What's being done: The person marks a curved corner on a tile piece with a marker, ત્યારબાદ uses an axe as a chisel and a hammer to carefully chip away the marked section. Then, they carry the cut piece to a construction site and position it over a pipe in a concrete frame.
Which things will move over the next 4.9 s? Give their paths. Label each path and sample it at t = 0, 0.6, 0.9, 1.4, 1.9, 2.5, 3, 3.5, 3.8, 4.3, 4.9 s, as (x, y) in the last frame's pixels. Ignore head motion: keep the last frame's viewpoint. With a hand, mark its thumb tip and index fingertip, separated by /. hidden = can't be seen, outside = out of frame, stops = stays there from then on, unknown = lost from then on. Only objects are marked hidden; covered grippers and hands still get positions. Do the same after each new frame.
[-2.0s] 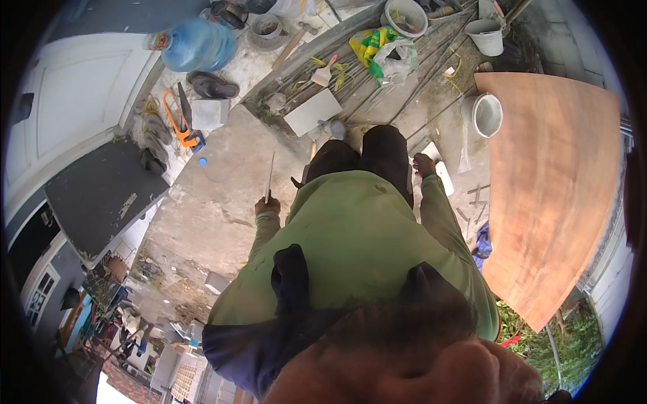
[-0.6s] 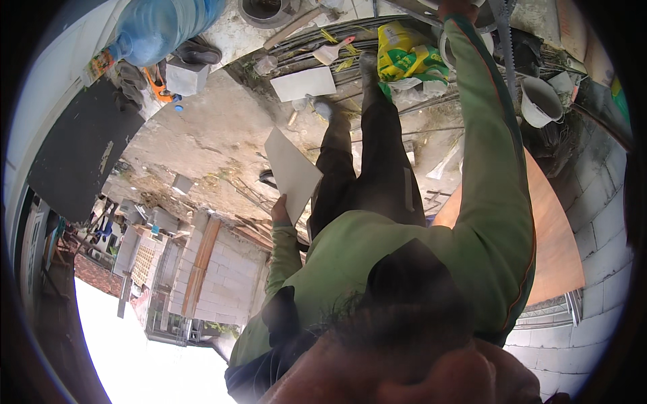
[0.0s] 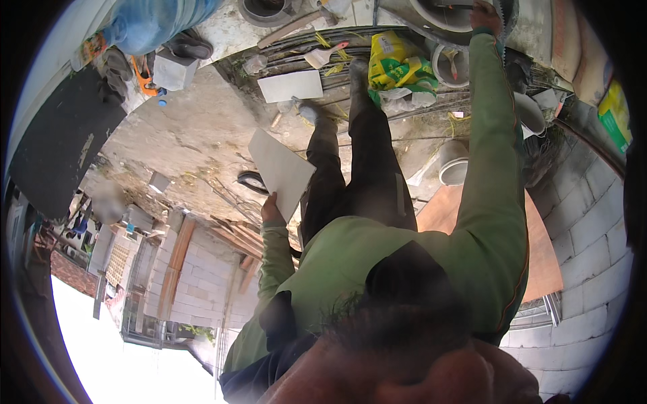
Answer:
light grey tapered tile piece: (280, 172) (283, 171) (280, 170) (279, 170) (285, 173) (286, 187) (286, 181) (287, 181) (282, 188) (287, 209) (275, 237)
white permanent marker: hidden hidden hidden hidden hidden hidden hidden (488, 39) (370, 90) (269, 210) (255, 236)
left hand: (273, 193)/(281, 189) (273, 194)/(281, 191) (271, 193)/(279, 190) (269, 195)/(277, 193) (279, 198)/(285, 193) (279, 214)/(283, 209) (283, 206)/(287, 200) (292, 200)/(295, 194) (288, 205)/(288, 200) (290, 224)/(285, 214) (273, 246)/(270, 239)
right hand: (476, 6)/(476, 2) (437, 10)/(447, 7) outside (456, 9)/(452, 5) (443, 3)/outside (447, 2)/outside (464, 4)/(475, 1) (490, 50)/(488, 49) (381, 105)/(381, 98) (280, 217)/(277, 209) (269, 242)/(267, 238)

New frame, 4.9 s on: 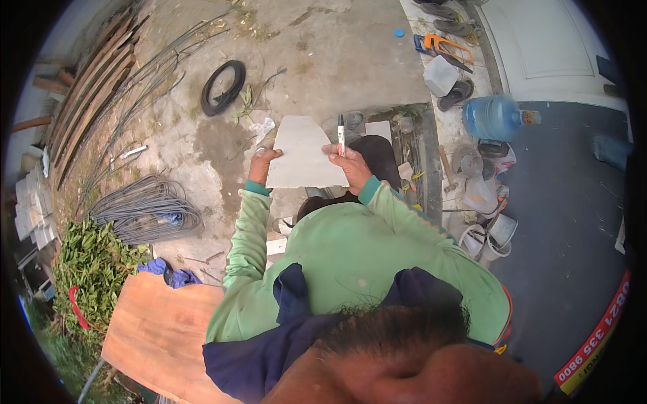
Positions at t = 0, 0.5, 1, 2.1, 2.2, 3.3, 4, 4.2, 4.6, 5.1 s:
light grey tapered tile piece: (304, 156) (336, 16) outside outside outside outside hidden hidden hidden outside
white permanent marker: (341, 136) (375, 23) outside outside outside outside hidden hidden outside outside
left hand: (279, 151)/(283, 144) (315, 4)/(317, 3) outside outside outside outside unknown
right hand: (331, 156)/(325, 150) (362, 28)/(357, 25) outside outside outside outside unknown

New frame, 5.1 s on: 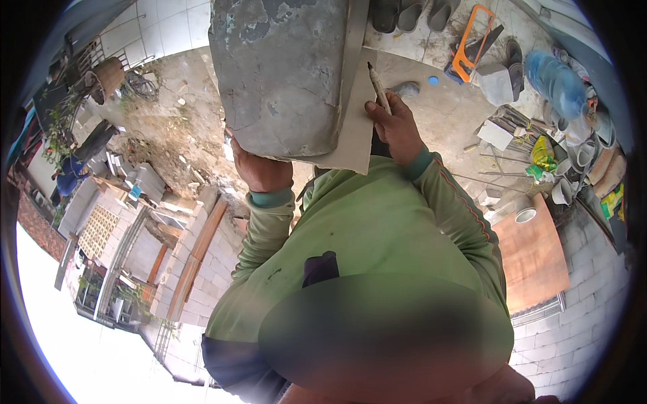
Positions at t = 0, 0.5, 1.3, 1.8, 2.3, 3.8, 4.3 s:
light grey tapered tile piece: (354, 123) (364, 126) (331, 140) (315, 152) (329, 134) (364, 125) (353, 115)
white permanent marker: (379, 88) (398, 92) (376, 44) (369, 47) (360, 52) (367, 60) (410, 149)
left hand: (267, 129)/(252, 109) (251, 139)/(255, 117) (218, 180)/(200, 175) (211, 217)/(189, 216) (222, 168)/(197, 159) (289, 120)/(242, 110) (250, 123)/(239, 107)
right hand: (371, 105)/(374, 107) (383, 115)/(392, 113) (380, 43)/(381, 39) (356, 40)/(357, 37) (360, 44)/(361, 48) (370, 57)/(369, 53) (456, 128)/(425, 117)

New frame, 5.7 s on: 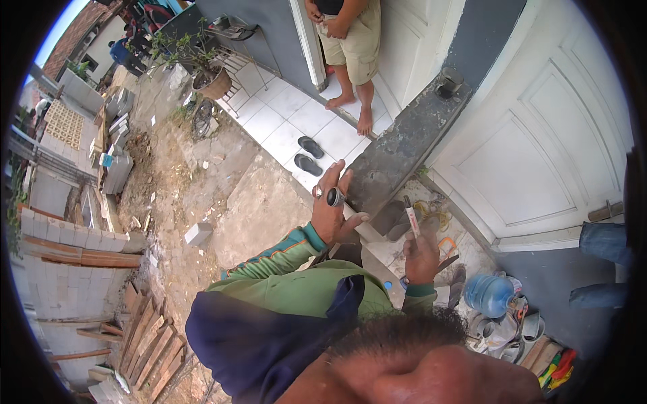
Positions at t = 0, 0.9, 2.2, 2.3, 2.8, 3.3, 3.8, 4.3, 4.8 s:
light grey tapered tile piece: (362, 224) (366, 230) (310, 297) (311, 300) (326, 325) (353, 363) (396, 369) (407, 357) (413, 367)
white permanent marker: (412, 219) (405, 291) (362, 321) (367, 327) (368, 385) (342, 403) outside outside (444, 398)
left hand: (364, 218)/(350, 172) (355, 194)/(350, 193) (295, 305)/(308, 300) (296, 311)/(307, 306) (302, 339)/(311, 329) (349, 359)/(358, 352) (395, 362)/(401, 363) (412, 354)/(415, 355) (404, 370)/(412, 364)
right hand: (421, 237)/(420, 232) (417, 284)/(413, 283) (361, 322)/(354, 314) (367, 326)/(361, 318) (369, 383)/(364, 379) (341, 402)/(339, 400) outside outside (442, 398)/(440, 398)

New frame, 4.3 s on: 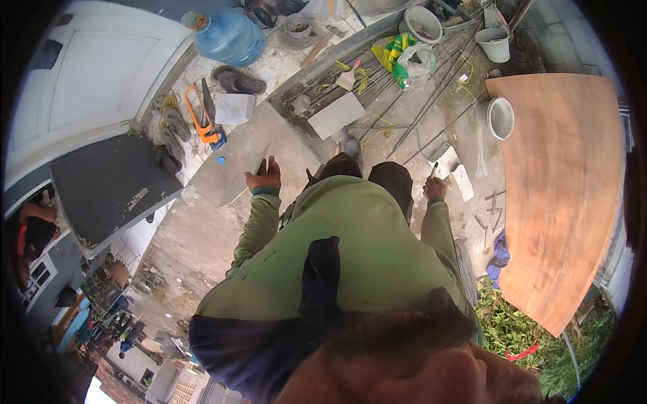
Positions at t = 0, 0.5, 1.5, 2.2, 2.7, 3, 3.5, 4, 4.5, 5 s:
light grey tapered tile piece: (246, 180) (251, 180) (297, 177) (293, 181) (290, 175) (290, 173) (289, 173) (290, 162) (294, 152) (300, 158)
white permanent marker: (434, 172) (422, 91) hidden hidden hidden hidden hidden hidden hidden outside
left hand: (243, 173)/(261, 159) (248, 194)/(252, 176) (314, 204)/(307, 187) (310, 204)/(304, 184) (300, 193)/(296, 173) (297, 195)/(297, 172) (298, 206)/(299, 182) (326, 213)/(323, 186) (341, 194)/(336, 178) (339, 195)/(334, 173)
right hand: (428, 176)/(426, 177) (421, 95)/(420, 99) (390, 58)/(390, 55) (436, 74)/(436, 76) (431, 67)/(428, 66) (439, 83)/(438, 84) (420, 71)/(420, 73) (336, 6)/(332, 2) outside outside

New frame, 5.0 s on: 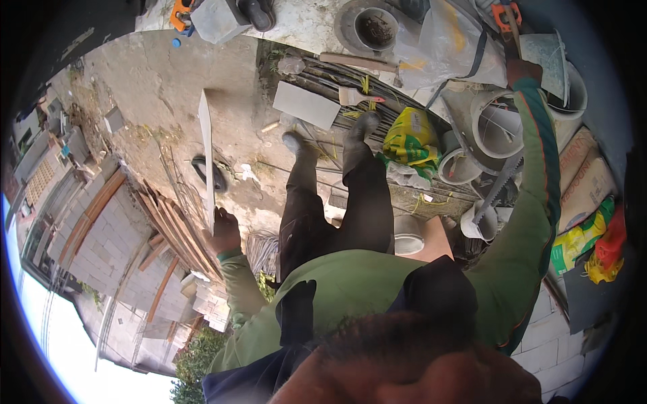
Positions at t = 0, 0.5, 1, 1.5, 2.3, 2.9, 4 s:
light grey tapered tile piece: (207, 157) (207, 168) (202, 196) (200, 195) (182, 235) (219, 252) (218, 249)
white permanent marker: (515, 33) hidden hidden hidden hidden (342, 173) (257, 147)
left hand: (202, 229)/(215, 206) (214, 214)/(222, 197) (200, 229)/(208, 212) (192, 238)/(197, 222) (191, 245)/(191, 242) (229, 262)/(228, 259) (228, 260)/(224, 257)
right hand: (506, 60)/(508, 57) (528, 100)/(531, 100) (483, 85)/(479, 93) (513, 123)/(500, 128) (424, 180)/(421, 188) (341, 158)/(339, 173) (259, 149)/(266, 152)

